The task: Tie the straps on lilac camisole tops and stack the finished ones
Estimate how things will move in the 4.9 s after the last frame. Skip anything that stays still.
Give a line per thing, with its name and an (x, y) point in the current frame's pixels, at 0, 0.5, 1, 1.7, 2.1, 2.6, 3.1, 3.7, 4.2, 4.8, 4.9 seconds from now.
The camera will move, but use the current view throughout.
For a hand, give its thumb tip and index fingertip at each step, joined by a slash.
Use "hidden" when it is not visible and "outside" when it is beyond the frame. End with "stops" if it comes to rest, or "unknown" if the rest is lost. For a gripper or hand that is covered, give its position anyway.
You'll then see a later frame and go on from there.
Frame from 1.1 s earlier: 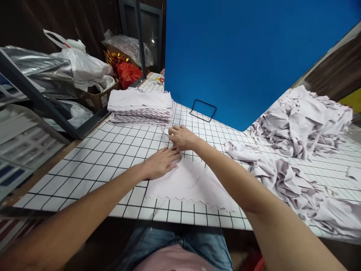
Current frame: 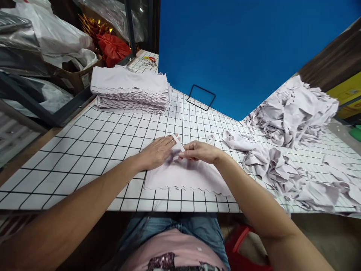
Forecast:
left hand: (171, 151)/(179, 140) (173, 151)/(178, 141) (182, 150)/(181, 150) (180, 146)/(180, 146) (177, 148)/(177, 150) (178, 156)/(175, 152) (178, 154)/(174, 157) (176, 154)/(173, 158) (179, 154)/(175, 158) (178, 153)/(172, 159) (178, 154)/(173, 159)
right hand: (179, 156)/(181, 160) (189, 146)/(188, 151) (184, 140)/(178, 144) (180, 141)/(176, 146) (181, 143)/(176, 136) (180, 146)/(179, 149) (178, 150)/(177, 151) stops

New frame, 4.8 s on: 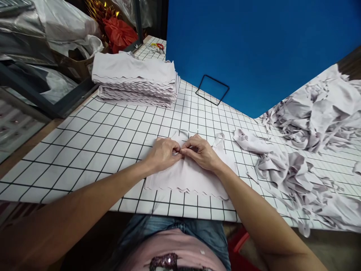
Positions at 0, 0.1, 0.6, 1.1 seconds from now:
left hand: (182, 152)/(176, 158) (182, 153)/(177, 158) (184, 154)/(182, 155) (183, 161)/(187, 145)
right hand: (183, 149)/(182, 153) (183, 149)/(182, 153) (188, 149)/(191, 153) (190, 132)/(187, 119)

